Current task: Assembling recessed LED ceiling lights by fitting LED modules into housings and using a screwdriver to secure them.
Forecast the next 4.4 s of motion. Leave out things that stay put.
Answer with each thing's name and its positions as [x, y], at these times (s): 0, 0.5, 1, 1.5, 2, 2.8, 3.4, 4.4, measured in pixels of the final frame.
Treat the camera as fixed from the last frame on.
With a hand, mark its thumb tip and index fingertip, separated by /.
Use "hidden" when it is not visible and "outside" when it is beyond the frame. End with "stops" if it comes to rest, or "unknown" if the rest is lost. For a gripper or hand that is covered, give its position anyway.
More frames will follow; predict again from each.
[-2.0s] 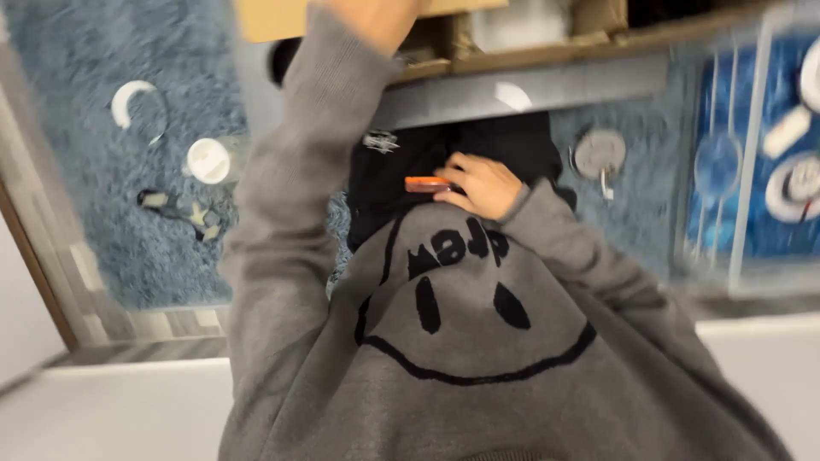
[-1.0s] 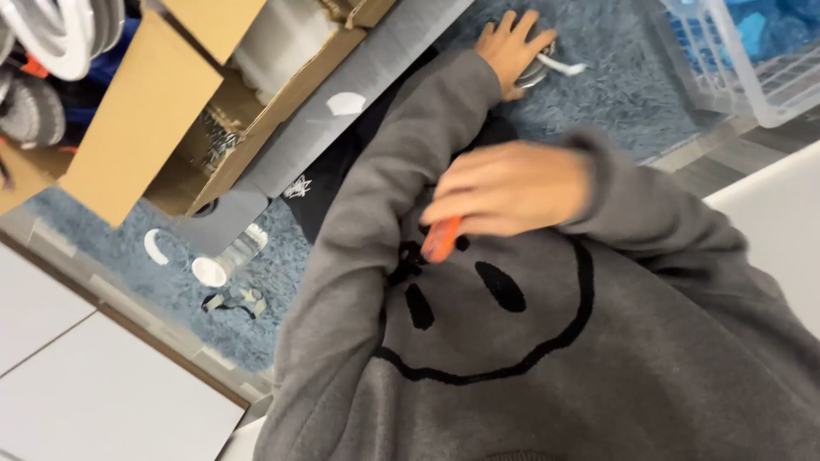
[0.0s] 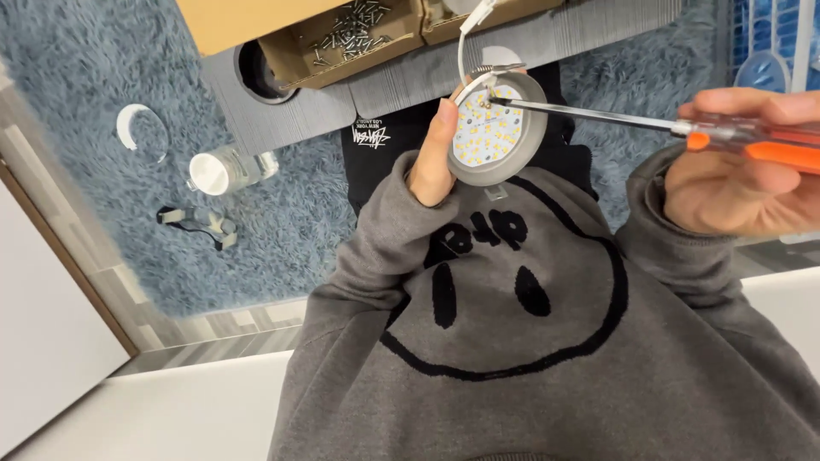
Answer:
orange-handled screwdriver: [698, 132] [712, 165] [681, 155] [665, 137] [601, 132] [606, 153] [580, 144] [569, 174]
grey round LED housing with white connector: [496, 128] [500, 131] [489, 127] [487, 128] [436, 108] [445, 110] [426, 98] [424, 102]
left hand: [450, 107]/[519, 73] [466, 119]/[503, 73] [463, 109]/[491, 68] [462, 115]/[487, 68] [386, 105]/[430, 48] [406, 111]/[435, 52] [383, 106]/[403, 45] [382, 117]/[404, 48]
right hand: [784, 183]/[812, 133] [757, 217]/[805, 200] [704, 202]/[695, 151] [736, 163]/outside [741, 136]/[798, 101] [656, 164]/[808, 166] [694, 138]/outside [639, 162]/[783, 177]

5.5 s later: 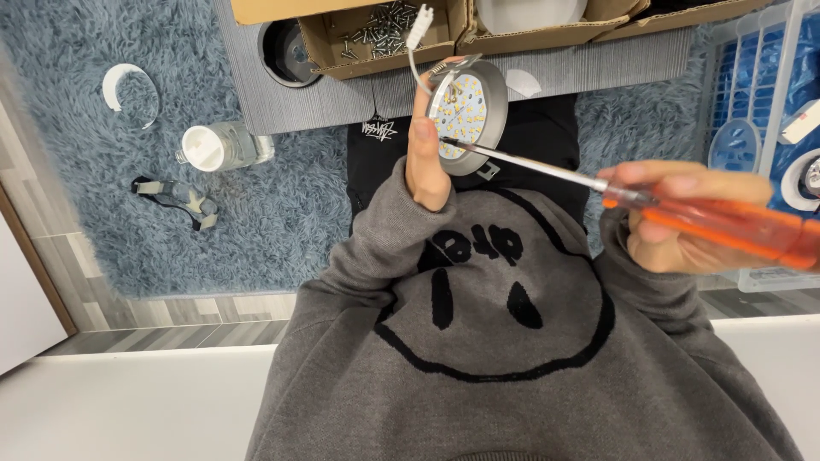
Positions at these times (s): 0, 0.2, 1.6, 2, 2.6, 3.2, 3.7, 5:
orange-handled screwdriver: [630, 196] [633, 198] [662, 172] [603, 159] [599, 167] stops
grey round LED housing with white connector: [465, 117] [471, 119] outside outside outside stops
grey round LED housing with white wire: hidden hidden hidden hidden hidden hidden [677, 88] [516, 163]
white trim ring: hidden hidden outside outside outside outside [672, 171] [478, 180]
frosted diffuser disc: hidden hidden hidden hidden hidden outside [677, 164] hidden
left hand: [426, 121]/[459, 63] [441, 122]/[470, 69] outside outside [470, 169]/[487, 114] [496, 189]/[504, 147] [534, 240]/[555, 175] [521, 210]/[501, 99]
right hand: [646, 217]/[800, 240] [652, 214]/[714, 195] [638, 165]/[660, 102] [587, 167]/[598, 142] unknown

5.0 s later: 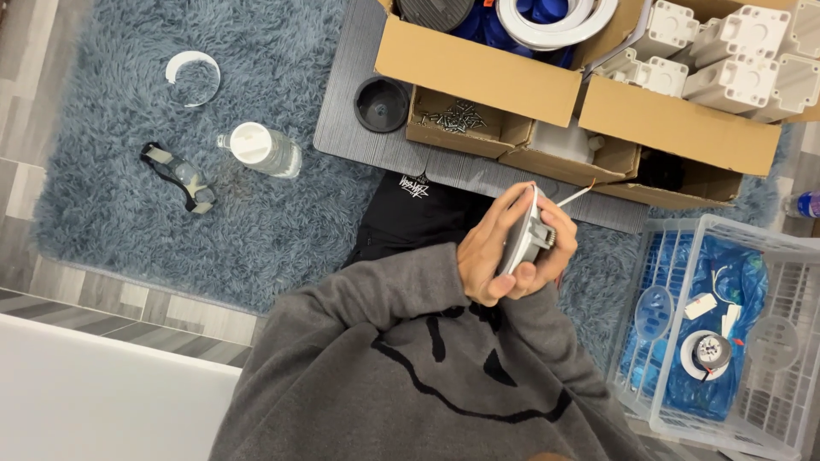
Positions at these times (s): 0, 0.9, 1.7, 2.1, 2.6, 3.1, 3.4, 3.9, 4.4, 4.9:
grey round LED housing with white wire: [532, 241] [518, 236] [532, 235] [536, 247] [504, 282] [507, 277] [509, 273] [501, 267] stops
white trim ring: [518, 234] [506, 233] [525, 228] [509, 230] [456, 217] [462, 201] [474, 203] [472, 198] [494, 216] [530, 190]
frosted diffuser disc: hidden hidden hidden [512, 231] [452, 217] [477, 225] [488, 239] [603, 181] [568, 144] [568, 144]
left hand: [526, 277]/[532, 194] [508, 231]/[524, 188] [519, 263]/[531, 189] [492, 201]/[527, 195] [432, 197]/[455, 185] [460, 210]/[473, 183] [467, 223]/[476, 186] [458, 208]/[471, 175] [470, 218]/[491, 195] [470, 202]/[487, 213]
right hand: [522, 274]/[542, 216] [503, 269]/[539, 203] [514, 272]/[548, 208] [516, 277]/[557, 215] [494, 294]/[500, 259] [476, 274]/[496, 244] [537, 240]/[525, 219] [623, 195]/[627, 197] [523, 224]/[527, 199] [548, 225]/[546, 236]

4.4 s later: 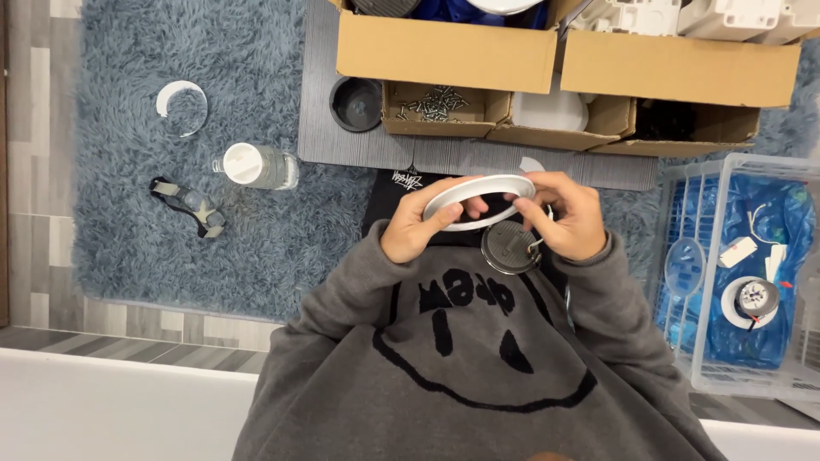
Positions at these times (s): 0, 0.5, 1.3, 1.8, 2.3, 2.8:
orange-handled screwdriver: [574, 251] [574, 251] [574, 251] [574, 251] [575, 246] [637, 215]
white trim ring: [479, 202] [509, 171] [527, 166] hidden hidden hidden
left hand: [459, 206]/[478, 178] [457, 189]/[474, 199] [476, 169]/[484, 166] unknown
right hand: [519, 202]/[519, 175] [543, 200]/[542, 212] [557, 213]/[575, 182] [591, 232]/[599, 226] [568, 247]/[587, 240] [649, 222]/[649, 224]

